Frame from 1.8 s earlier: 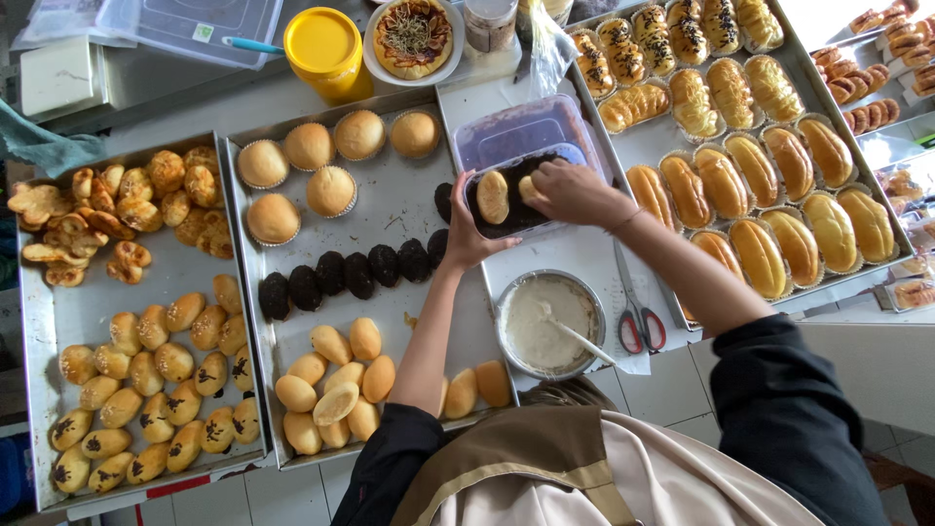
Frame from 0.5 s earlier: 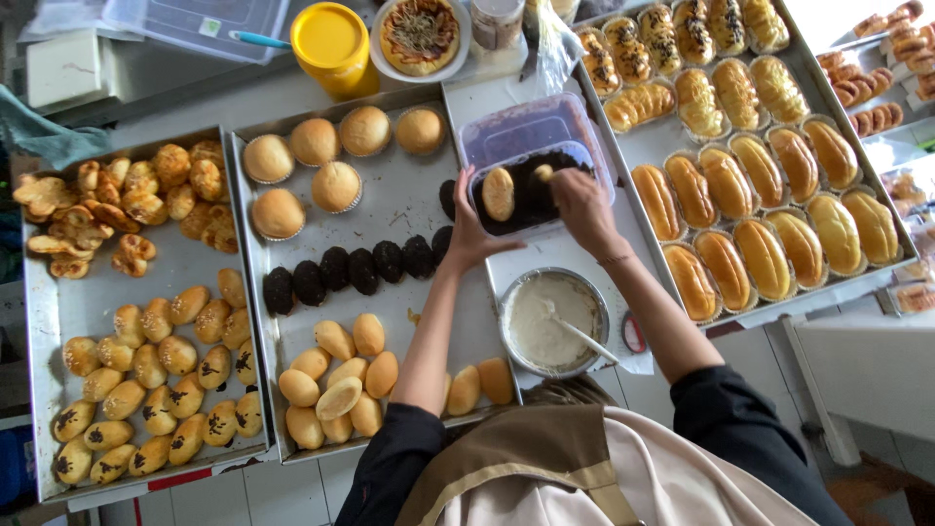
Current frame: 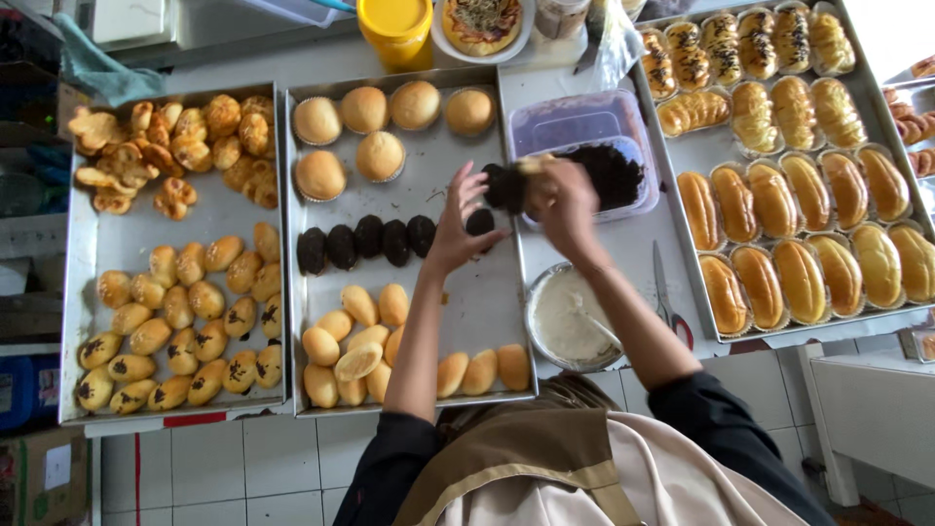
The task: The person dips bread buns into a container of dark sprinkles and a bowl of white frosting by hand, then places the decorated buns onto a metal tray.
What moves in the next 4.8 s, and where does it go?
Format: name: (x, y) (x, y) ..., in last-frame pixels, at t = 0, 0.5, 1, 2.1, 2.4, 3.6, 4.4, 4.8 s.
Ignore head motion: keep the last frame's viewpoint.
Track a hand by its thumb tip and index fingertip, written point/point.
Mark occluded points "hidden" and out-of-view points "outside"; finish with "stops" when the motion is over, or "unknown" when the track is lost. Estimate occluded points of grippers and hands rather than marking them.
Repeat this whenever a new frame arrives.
oval bun with dark sprinkles: (516, 181) (441, 190) stops
oval bun with dark sprinkles: (533, 191) (533, 191) (551, 185) (658, 171) (715, 133) (760, 132) (656, 155) (671, 166)
plastic container of dark sprinkles: (583, 180) (583, 180) (583, 180) (558, 185) (547, 212) (549, 221) (581, 188) (576, 183)
left hand: (506, 236)/(467, 165) (453, 200)/(425, 179) (544, 245)/(493, 153) (535, 228)/(496, 155) (520, 248)/(475, 176) (535, 275)/(476, 199) (550, 233)/(524, 154) (605, 207)/(622, 183)
right hand: (541, 185)/(536, 182) (552, 184)/(555, 178) (553, 195)/(564, 195) (679, 184)/(673, 183) (727, 154)/(726, 150) (772, 156)/(765, 158) (671, 167)/(667, 166) (691, 181)/(686, 179)

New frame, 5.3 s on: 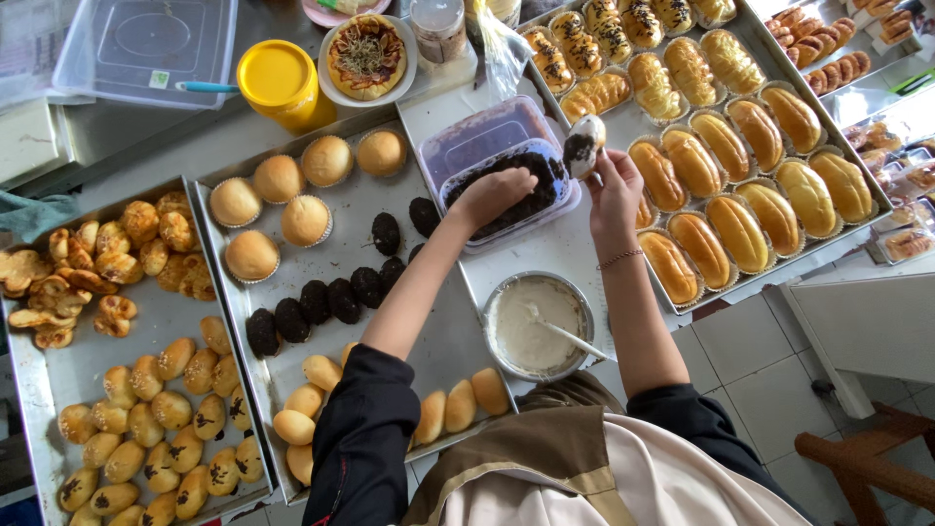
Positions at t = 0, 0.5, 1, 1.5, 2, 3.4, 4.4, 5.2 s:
oval bun with dark sprinkles: (583, 146) (528, 149) (496, 171) (495, 185) (517, 168) hidden (463, 178) (383, 232)
left hand: (516, 187)/(516, 188) (500, 205)/(504, 177) (490, 238)/(426, 171) (503, 237)/(428, 176) (505, 236)/(431, 175) (508, 240)/(434, 177) (392, 206)/(364, 199) (399, 238)/(361, 211)
right hand: (605, 153)/(601, 154) (541, 156)/(547, 158) (506, 188)/(497, 171) (498, 182)/(491, 178) (519, 185)/(525, 185) (497, 196)/(504, 196) (487, 181)/(487, 172) (516, 204)/(510, 191)

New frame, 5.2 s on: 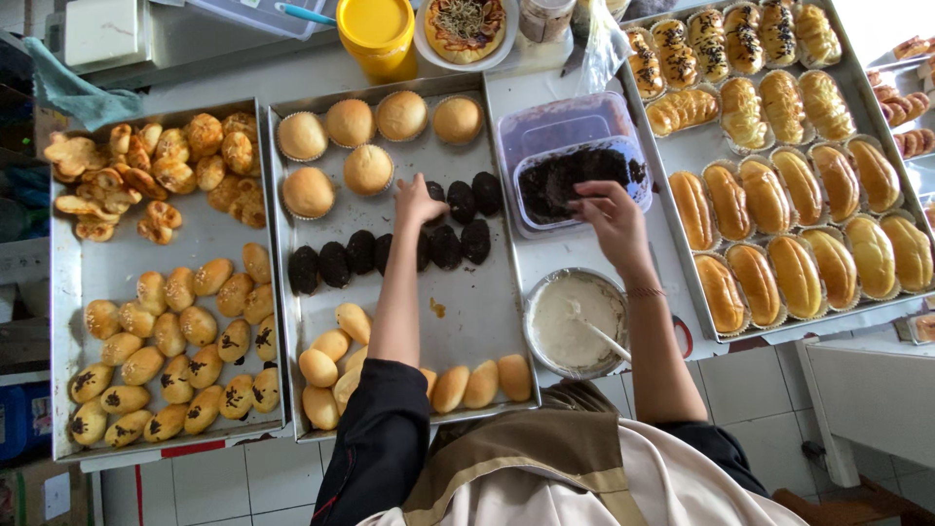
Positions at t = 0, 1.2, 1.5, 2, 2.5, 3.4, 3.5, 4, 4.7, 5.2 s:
oval bun with white frosting: hidden (386, 317) (439, 322) (486, 325) (521, 317) (486, 317) (511, 310) (575, 324) (569, 316) (564, 314)
oval bun with white frosting: (354, 323) (354, 323) (354, 323) (354, 323) (354, 323) (365, 317) (400, 307) (516, 300) (495, 307) (481, 303)
left hand: (446, 210)/(415, 175) (332, 275)/(302, 262) (365, 252)/(344, 235) (463, 253)/(446, 222) (498, 218)/(496, 185) (380, 325)/(351, 320) (415, 313)/(383, 299) (496, 284)/(519, 279) (497, 321)/(484, 305) (488, 313)/(476, 315)
right hand: (585, 204)/(582, 189) (385, 326)/(400, 296) (438, 323)/(454, 302) (483, 327)/(496, 308) (513, 319)/(525, 300) (489, 312)/(488, 303) (530, 297)/(512, 292) (558, 335)/(571, 318) (565, 327)/(566, 321) (555, 321)/(562, 325)

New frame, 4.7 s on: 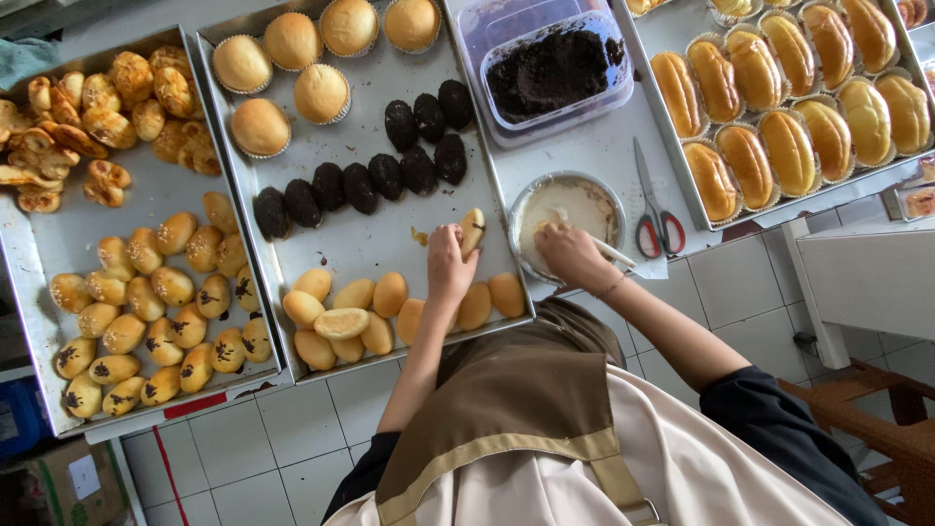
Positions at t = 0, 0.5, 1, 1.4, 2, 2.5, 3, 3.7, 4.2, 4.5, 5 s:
oval bun with white frosting: (548, 231) (541, 229) (577, 228) (586, 217) (579, 217) (580, 221) (562, 219) (587, 231) (588, 233) (587, 237) (587, 226)
oval bun with white frosting: (470, 232) (455, 230) (513, 224) (557, 210) (558, 202) (550, 215) (525, 219) (545, 236) (564, 214) (560, 219) (556, 235)
left hand: (478, 250)/(462, 235) (467, 243)/(455, 246) (507, 240)/(505, 239) (551, 225)/(545, 220) (552, 220)/(545, 218) (534, 219)/(542, 222) (512, 213)/(515, 216) (529, 225)/(534, 229) (551, 216)/(549, 222) (539, 216)/(548, 217) (549, 228)/(544, 233)
right hand: (547, 247)/(548, 241) (536, 241)/(544, 245) (587, 234)/(585, 236) (588, 226)/(595, 228) (580, 225)/(587, 229) (598, 217)/(590, 222) (564, 226)/(563, 227) (599, 233)/(595, 234) (581, 235)/(589, 246) (604, 231)/(595, 242) (583, 215)/(583, 229)

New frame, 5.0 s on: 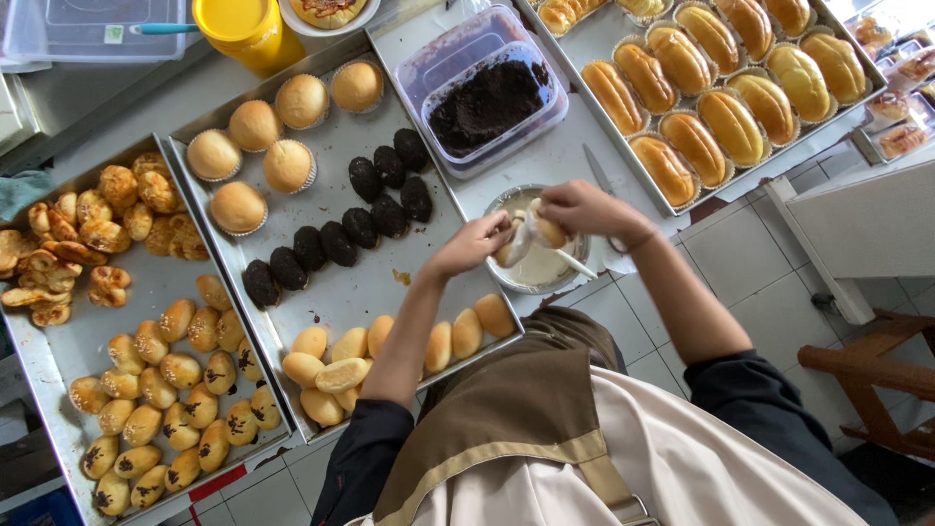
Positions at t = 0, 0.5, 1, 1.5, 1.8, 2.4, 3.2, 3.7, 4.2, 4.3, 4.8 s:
oval bun with white frosting: (545, 225) (538, 229) (538, 231) (538, 228) (545, 217) (542, 224) (549, 204) (519, 231) (538, 236) (540, 222) (524, 200)
oval bun with white frosting: (514, 240) (504, 221) (508, 215) (502, 219) (501, 233) (509, 217) (515, 224) (505, 214) (484, 205) stops
left hand: (512, 234)/(509, 240) (489, 214)/(496, 218) (493, 208)/(501, 210) (487, 211)/(498, 211) (488, 223)/(498, 222) (501, 220)/(501, 230) (502, 226)/(502, 233) (495, 216)/(493, 222) (461, 203)/(470, 201) (462, 201)/(469, 195) (466, 200)/(474, 194)
right hand: (539, 215)/(542, 228) (546, 227)/(554, 233) (538, 242)/(547, 243) (536, 242)/(546, 245) (556, 220)/(567, 223) (550, 227)/(553, 236) (561, 201)/(567, 212) (532, 249)/(544, 246) (545, 231)/(536, 233) (554, 220)/(532, 209) (542, 195)/(534, 200)

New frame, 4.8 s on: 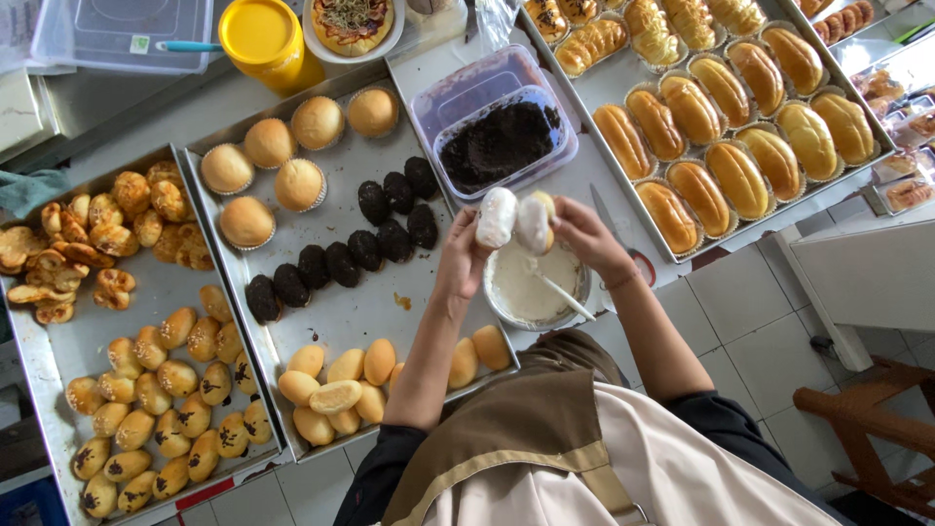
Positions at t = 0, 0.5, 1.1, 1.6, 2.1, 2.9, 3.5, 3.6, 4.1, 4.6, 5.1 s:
oval bun with white frosting: (535, 222) (545, 252) (567, 254) (570, 247) (585, 240) (540, 152) (502, 142) (503, 144) (506, 155) (522, 137) (523, 132)
oval bun with white frosting: (497, 218) (508, 222) (508, 228) (519, 237) (522, 243) (477, 159) (472, 151) stops
left hand: (478, 218)/(486, 212) (488, 226)/(499, 225) (490, 227)/(500, 229) (503, 237)/(509, 240) (505, 243)/(511, 246) (472, 162)/(473, 161) (502, 198)/(424, 133) (500, 195)/(424, 134) (491, 194)/(416, 121) (491, 201)/(427, 125) (500, 196)/(431, 124)
right hand: (553, 218)/(545, 222) (559, 263)/(567, 266) (581, 259)/(584, 263) (583, 256)/(590, 261) (602, 244)/(600, 250) (560, 147)/(548, 142) (502, 150)/(503, 153) (511, 145)/(506, 148) (524, 160)/(508, 158) (515, 145)/(526, 141) (538, 135)/(539, 139)

